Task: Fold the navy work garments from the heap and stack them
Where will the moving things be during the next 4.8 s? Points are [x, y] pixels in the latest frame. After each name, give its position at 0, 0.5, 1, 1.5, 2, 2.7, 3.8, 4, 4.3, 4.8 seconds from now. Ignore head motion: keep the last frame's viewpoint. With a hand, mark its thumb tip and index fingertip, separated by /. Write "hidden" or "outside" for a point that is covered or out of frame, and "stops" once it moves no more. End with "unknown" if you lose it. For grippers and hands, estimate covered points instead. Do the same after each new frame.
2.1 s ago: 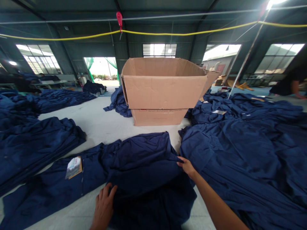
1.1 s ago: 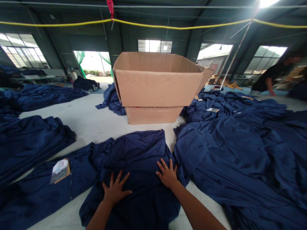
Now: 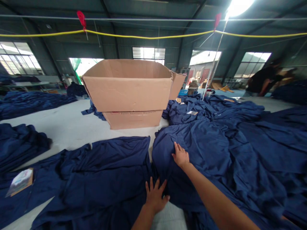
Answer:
navy work jacket with hang tag: [108, 182] [107, 183] [104, 195] [107, 192] [109, 195] [113, 194] [120, 182] [119, 181] [118, 184] [117, 181]
left hand: [168, 198]/[166, 180] [170, 183]/[167, 167] [120, 170]/[117, 165] [81, 187]/[90, 181] [66, 206]/[58, 198] outside/[93, 217] [99, 224]/[107, 216] unknown
right hand: [174, 153]/[174, 142] [176, 155]/[173, 148] [141, 178]/[135, 156] [150, 196]/[138, 177] [152, 202]/[142, 184] [132, 214]/[125, 199] [145, 199]/[140, 197] [151, 199]/[148, 190] [138, 204]/[133, 197] [142, 192]/[139, 181]

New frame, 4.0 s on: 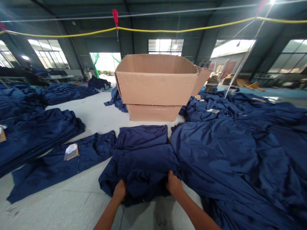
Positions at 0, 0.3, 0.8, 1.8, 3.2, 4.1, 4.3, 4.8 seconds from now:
right hand: [170, 181]/[166, 174] [161, 182]/[155, 177] [163, 174]/[160, 165] [171, 171]/[169, 166] [163, 162]/[161, 161] [173, 178]/[170, 172] [174, 182]/[168, 177] [149, 177]/[148, 163]

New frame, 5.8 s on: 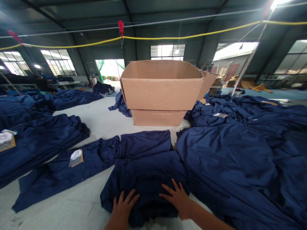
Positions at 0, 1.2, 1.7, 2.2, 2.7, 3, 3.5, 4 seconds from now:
navy work jacket with hang tag: [145, 172] [150, 200] [149, 197] [149, 196] [139, 192] [137, 191] [136, 189] [135, 188]
left hand: [122, 221]/[138, 196] [124, 190]/[130, 189] [125, 188]/[129, 186] [114, 191]/[122, 188] unknown
right hand: [181, 215]/[160, 194] [170, 169]/[165, 169] [165, 169]/[162, 169] [168, 165]/[161, 166] [153, 156]/[150, 154] [152, 151]/[152, 153] [154, 161]/[152, 157] [153, 160]/[152, 154]

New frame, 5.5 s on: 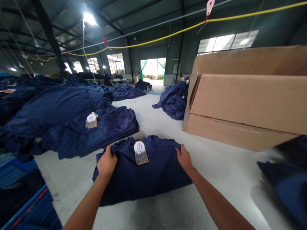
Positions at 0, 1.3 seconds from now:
navy work jacket with hang tag: [143, 170] [135, 165]
left hand: [114, 151]/[112, 149] [133, 164]/[133, 159]
right hand: [177, 148]/[178, 145] [169, 164]/[167, 157]

